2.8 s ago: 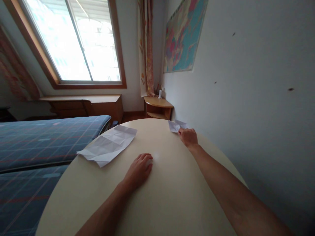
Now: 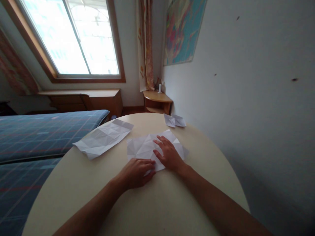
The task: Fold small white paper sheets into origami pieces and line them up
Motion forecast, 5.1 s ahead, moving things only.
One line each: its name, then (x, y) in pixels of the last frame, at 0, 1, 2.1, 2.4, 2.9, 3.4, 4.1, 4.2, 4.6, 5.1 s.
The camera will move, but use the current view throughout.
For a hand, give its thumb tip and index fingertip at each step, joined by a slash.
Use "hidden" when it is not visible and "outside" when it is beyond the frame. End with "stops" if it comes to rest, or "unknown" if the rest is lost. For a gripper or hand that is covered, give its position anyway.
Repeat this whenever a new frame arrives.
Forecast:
creased white paper sheet: (156, 151) (158, 163) (156, 162) (156, 161) (154, 161) (152, 169) (147, 163) (146, 162) (147, 162) (144, 160)
left hand: (154, 172)/(156, 172) (147, 162)/(144, 149) (144, 159)/(142, 148) (144, 158)/(141, 147) (142, 158)/(139, 146) (148, 163)/(147, 150) (140, 156)/(137, 146) (139, 156)/(135, 146) (144, 160)/(142, 147) (141, 156)/(138, 144)
right hand: (155, 151)/(153, 141) (168, 144)/(172, 137) (156, 152)/(158, 142) (164, 146)/(166, 139) (161, 148)/(164, 140) (150, 159)/(147, 150) (154, 150)/(156, 140) (147, 159)/(150, 145) (158, 150)/(162, 141) (149, 161)/(153, 146)

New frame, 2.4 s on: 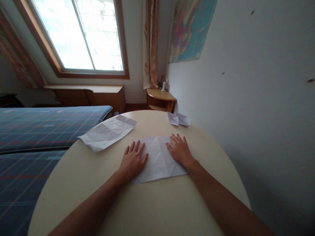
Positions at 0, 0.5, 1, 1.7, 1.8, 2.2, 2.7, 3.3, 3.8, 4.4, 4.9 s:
creased white paper sheet: (158, 158) (157, 158) (155, 165) (150, 159) (149, 158) (149, 158) (147, 156) (146, 156) (145, 157) (148, 157) (152, 152)
left hand: (146, 154)/(144, 144) (145, 154)/(142, 143) (151, 160)/(150, 146) (143, 152)/(140, 142) (142, 152)/(139, 142) (146, 156)/(145, 144) (144, 152)/(141, 140) (144, 151)/(139, 136) unknown
right hand: (167, 144)/(169, 137) (164, 146)/(167, 138) (153, 156)/(150, 147) (158, 147)/(159, 137) (150, 156)/(153, 142) (161, 147)/(165, 139) (152, 158)/(156, 144) (152, 159)/(150, 148) (153, 158)/(148, 151) (157, 151)/(154, 153) (164, 142)/(165, 135)

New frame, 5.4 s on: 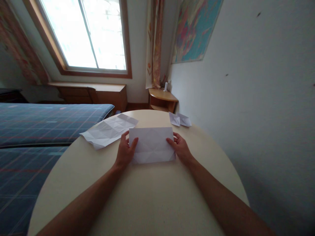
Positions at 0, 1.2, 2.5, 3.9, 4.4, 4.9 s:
creased white paper sheet: (152, 145) (160, 154) (155, 153) (154, 150) (155, 149) (154, 147)
left hand: (138, 138)/(131, 132) (143, 164)/(152, 163) (145, 153)/(144, 143) (143, 149)/(140, 140) (155, 163)/(156, 147) (148, 154)/(151, 143)
right hand: (167, 138)/(168, 133) (163, 149)/(159, 142) (148, 154)/(145, 144) (159, 147)/(164, 137) (159, 149)/(160, 139) (164, 148)/(165, 138)

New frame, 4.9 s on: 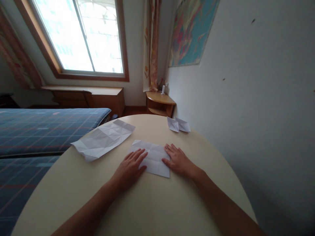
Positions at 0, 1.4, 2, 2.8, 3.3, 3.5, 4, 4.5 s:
creased white paper sheet: (152, 158) (152, 182) (145, 165) (146, 157) (142, 153) (142, 153) (141, 153) (145, 158)
left hand: (145, 167)/(149, 154) (151, 184)/(156, 180) (144, 163)/(145, 155) (144, 168)/(147, 163) (141, 157)/(140, 160) (140, 156)/(139, 161) (139, 157)/(138, 161) (147, 176)/(153, 172)
right hand: (162, 159)/(163, 147) (153, 168)/(146, 160) (153, 191)/(144, 165) (156, 162)/(154, 166) (159, 163)/(152, 151) (161, 159)/(153, 157) (166, 152)/(161, 150) (163, 156)/(154, 153)

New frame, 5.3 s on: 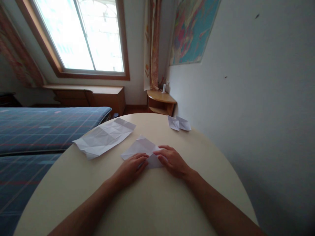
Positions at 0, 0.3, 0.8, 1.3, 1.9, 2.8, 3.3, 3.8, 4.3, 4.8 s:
left hand: (147, 163)/(150, 162) (145, 164)/(149, 154) (147, 170)/(154, 156) (147, 171)/(152, 158) (149, 177)/(156, 161) (148, 176)/(156, 163) (147, 178)/(157, 166) (150, 175)/(158, 162) (149, 178)/(157, 170) (150, 172)/(153, 169)
right hand: (157, 156)/(153, 153) (157, 158)/(155, 153) (147, 169)/(145, 154) (155, 162)/(157, 147) (160, 158)/(161, 146) (166, 153)/(165, 143) (171, 146)/(173, 137) (156, 160)/(154, 150) (160, 156)/(158, 148) (158, 157)/(154, 151)

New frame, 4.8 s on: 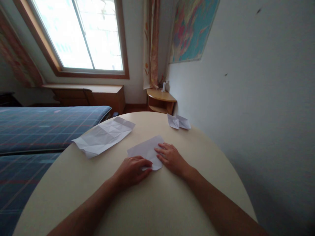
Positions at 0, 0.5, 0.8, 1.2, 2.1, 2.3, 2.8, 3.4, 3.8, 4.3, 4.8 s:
left hand: (150, 170)/(152, 167) (150, 168)/(150, 170) (146, 159)/(148, 156) (143, 156)/(145, 148) (146, 162)/(147, 152) (141, 157)/(140, 150) (143, 158)/(146, 157) (145, 160)/(147, 162) (146, 162)/(147, 157) (148, 171)/(154, 159) (149, 171)/(155, 166)
right hand: (158, 155)/(154, 150) (158, 156)/(154, 151) (155, 159)/(152, 159) (154, 163)/(152, 163) (154, 162)/(150, 155) (154, 162)/(150, 155) (156, 160)/(152, 152) (157, 158)/(153, 152) (155, 160)/(152, 160) (158, 156)/(155, 144) (158, 157)/(151, 150)

